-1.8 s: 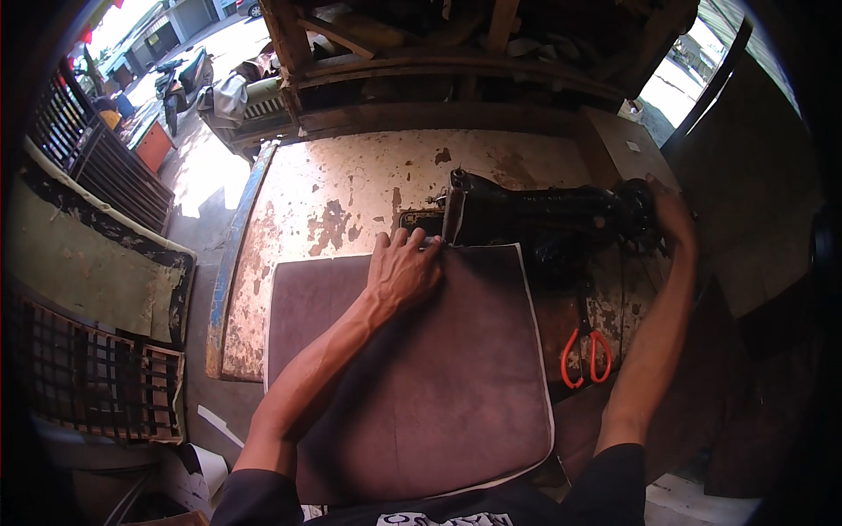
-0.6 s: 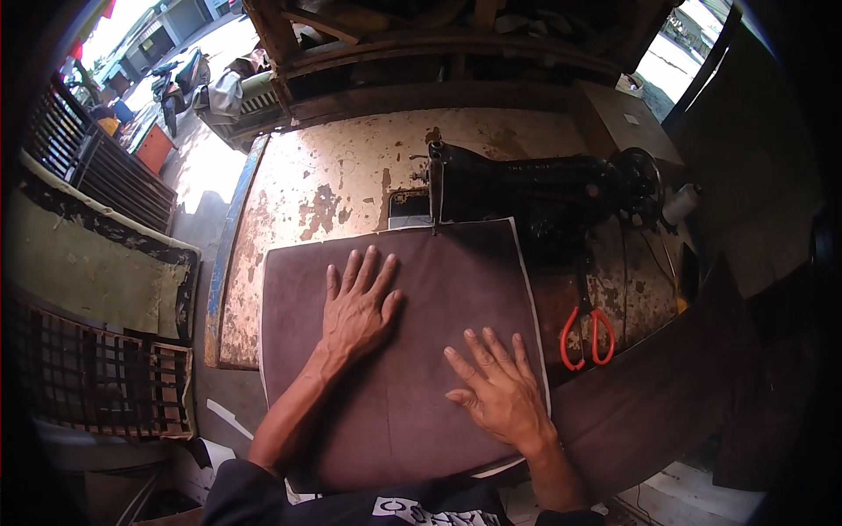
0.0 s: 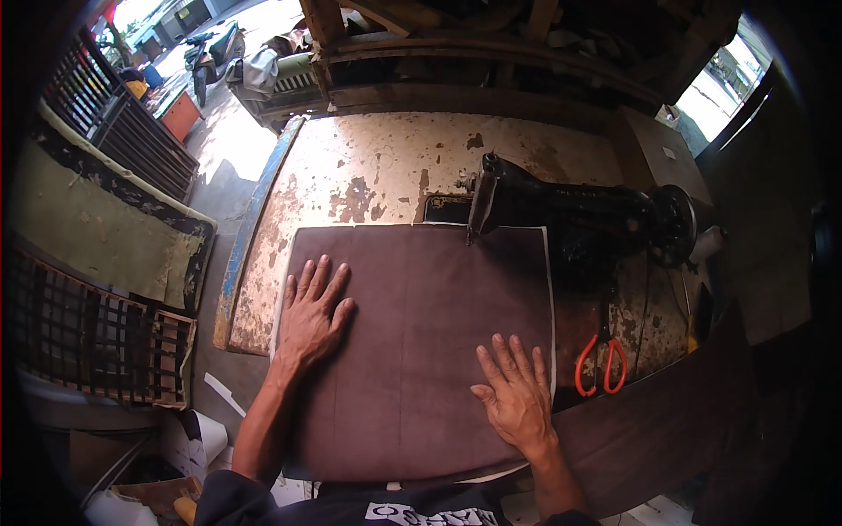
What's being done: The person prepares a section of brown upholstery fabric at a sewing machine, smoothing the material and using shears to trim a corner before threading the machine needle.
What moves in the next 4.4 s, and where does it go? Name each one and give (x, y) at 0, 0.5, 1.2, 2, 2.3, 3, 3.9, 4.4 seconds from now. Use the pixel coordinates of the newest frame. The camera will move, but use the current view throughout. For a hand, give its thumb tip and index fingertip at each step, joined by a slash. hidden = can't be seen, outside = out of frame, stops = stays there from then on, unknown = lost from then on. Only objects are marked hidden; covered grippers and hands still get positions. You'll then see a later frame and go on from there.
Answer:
brown padded upholstery panel: (414, 345) (414, 328) (413, 300) (415, 272) (417, 265) (421, 256) (428, 252) (419, 243)
right hand: (473, 389)/(481, 352) (482, 359)/(486, 324) (490, 312)/(497, 277) (496, 266)/(497, 241) (497, 254)/(496, 241) (489, 228)/(489, 204) unknown

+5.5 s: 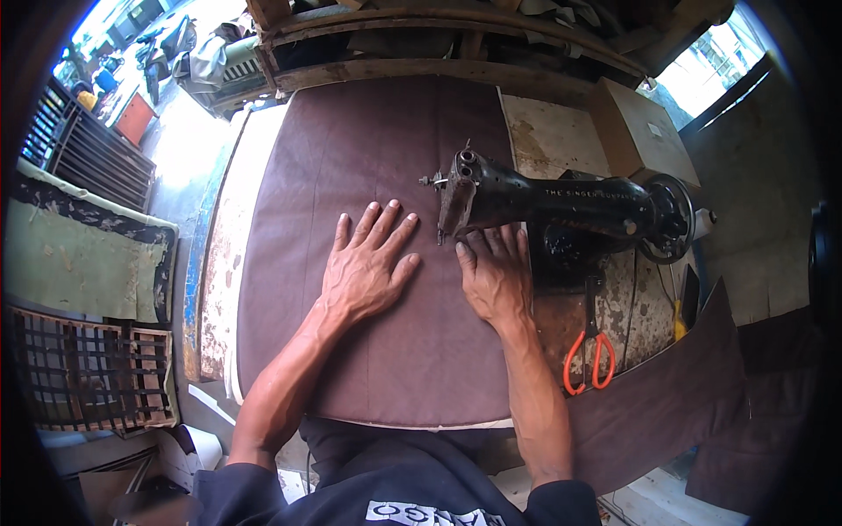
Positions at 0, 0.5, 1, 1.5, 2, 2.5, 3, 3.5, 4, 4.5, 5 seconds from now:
brown padded upholstery panel: (384, 230) (382, 222) (380, 204) (387, 191) (385, 178) (383, 169) (380, 169) (385, 152) (388, 137) (387, 131) (383, 126)
left hand: (414, 256)/(410, 214) (418, 236)/(411, 194) (418, 214)/(411, 174) (416, 192)/(410, 156) (420, 171)/(413, 137) (417, 156)/(411, 126) (423, 281)/(424, 232) (424, 266)/(421, 216) unknown
right hand: (462, 246)/(470, 227) (467, 231)/(473, 215) (465, 212)/(465, 183) (462, 198)/(466, 161) (467, 163)/(471, 141) (471, 161)/(474, 138) (462, 285)/(484, 241) (472, 266)/(484, 232) (472, 250)/(481, 230) (480, 234)/(481, 211) (481, 223)/(481, 201)

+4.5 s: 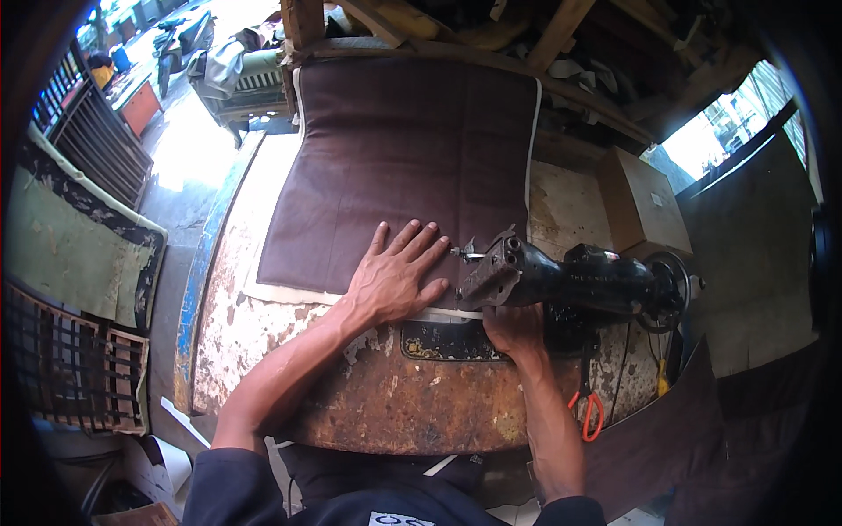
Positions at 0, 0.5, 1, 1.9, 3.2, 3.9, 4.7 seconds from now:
brown padded upholstery panel: (408, 181) (404, 176) (338, 214) (320, 351) (323, 340) (335, 315) (344, 281)
left hand: (442, 282)/(441, 236) (431, 266)/(433, 227) (307, 339)/(278, 294) (443, 352)/(455, 312) (358, 343)/(363, 299) unknown
right hand: (487, 295)/(489, 272) (490, 285)/(492, 264) (521, 244)/(486, 221) (505, 237)/(468, 223) (412, 454)/(435, 408) (432, 444)/(454, 405) (437, 415)/(459, 377)

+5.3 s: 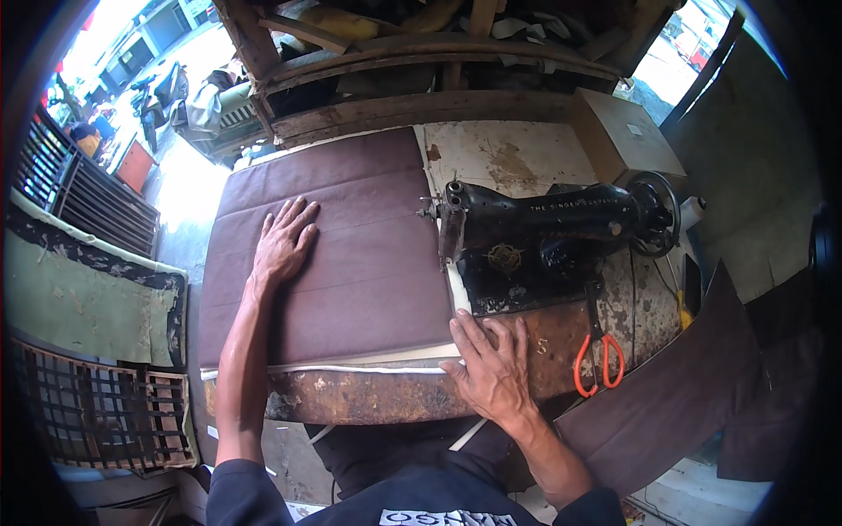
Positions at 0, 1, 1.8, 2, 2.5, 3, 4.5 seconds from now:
brown padded upholstery panel: (331, 252) (326, 297) (346, 371) (383, 392) (395, 398) (397, 391) (395, 361)
left hand: (313, 228)/(313, 205) (298, 297)/(285, 267) (427, 302)/(435, 266) (443, 307)/(440, 264) (449, 313)/(439, 267) (451, 315)/(441, 268) (412, 368)/(409, 322)
right hand: (444, 365)/(458, 325) (473, 202)/(455, 192) (416, 451)/(405, 453) (525, 429)/(504, 423) (543, 353)/(546, 341) (474, 236)/(479, 227) (510, 435)/(510, 419)

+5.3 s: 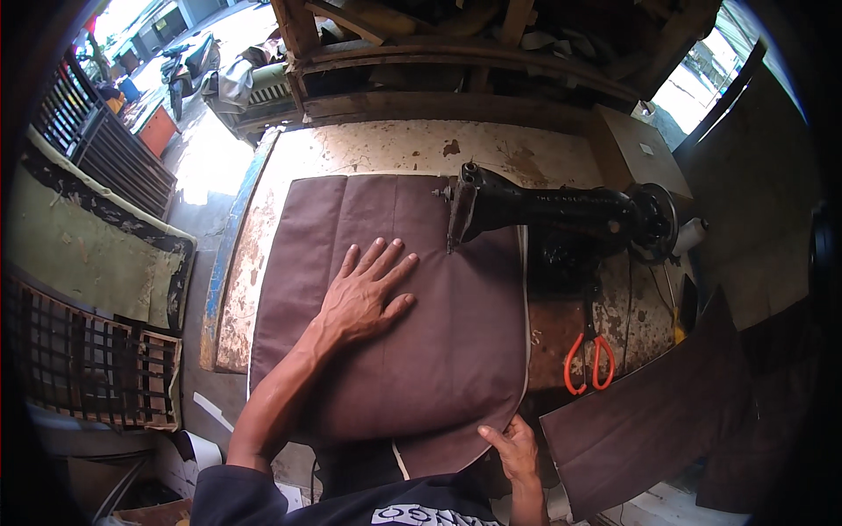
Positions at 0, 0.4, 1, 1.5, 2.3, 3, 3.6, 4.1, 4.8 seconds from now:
brown padded upholstery panel: (392, 309) (394, 301) (397, 287) (400, 273) (405, 254) (405, 238) (406, 232) (397, 222) (393, 220)

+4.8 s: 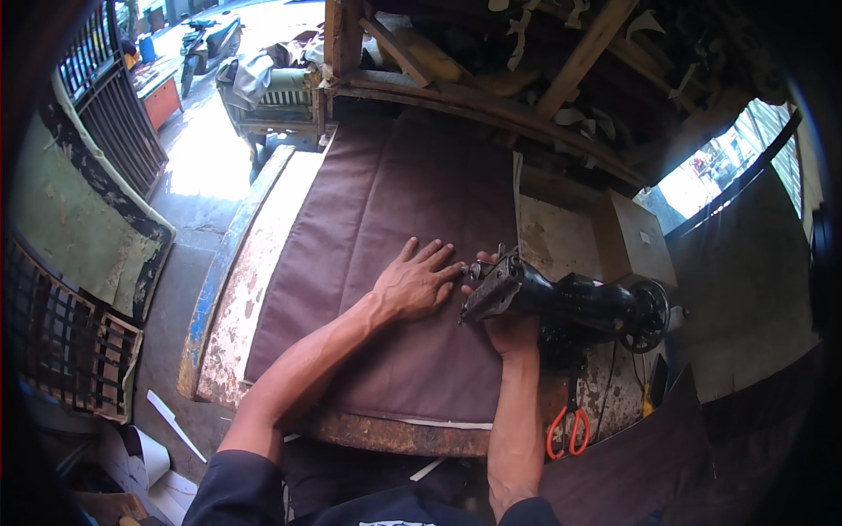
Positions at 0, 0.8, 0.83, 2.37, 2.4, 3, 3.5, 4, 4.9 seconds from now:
brown padded upholstery panel: (395, 270) (386, 277) (388, 280) (271, 360) stops
orange-handled shears: (570, 417) (570, 417) (570, 417) (358, 312) (359, 299) (345, 260) (385, 288) (558, 401) (559, 395)
left hand: (446, 287)/(457, 262) (436, 296)/(450, 273) (434, 301)/(449, 277) (280, 242)/(289, 245) (287, 243)/(297, 245) (293, 245)/(303, 245) (310, 331)/(342, 329) (439, 484)/(454, 476) (451, 430)/(457, 427)
right hand: (531, 278)/(498, 263) (671, 286)/(664, 298) (664, 278)/(657, 294) (384, 337)/(392, 295) (376, 318)/(382, 279) (351, 272)/(355, 239) (385, 304)/(398, 272) (524, 400)/(544, 383) (445, 402)/(450, 396)

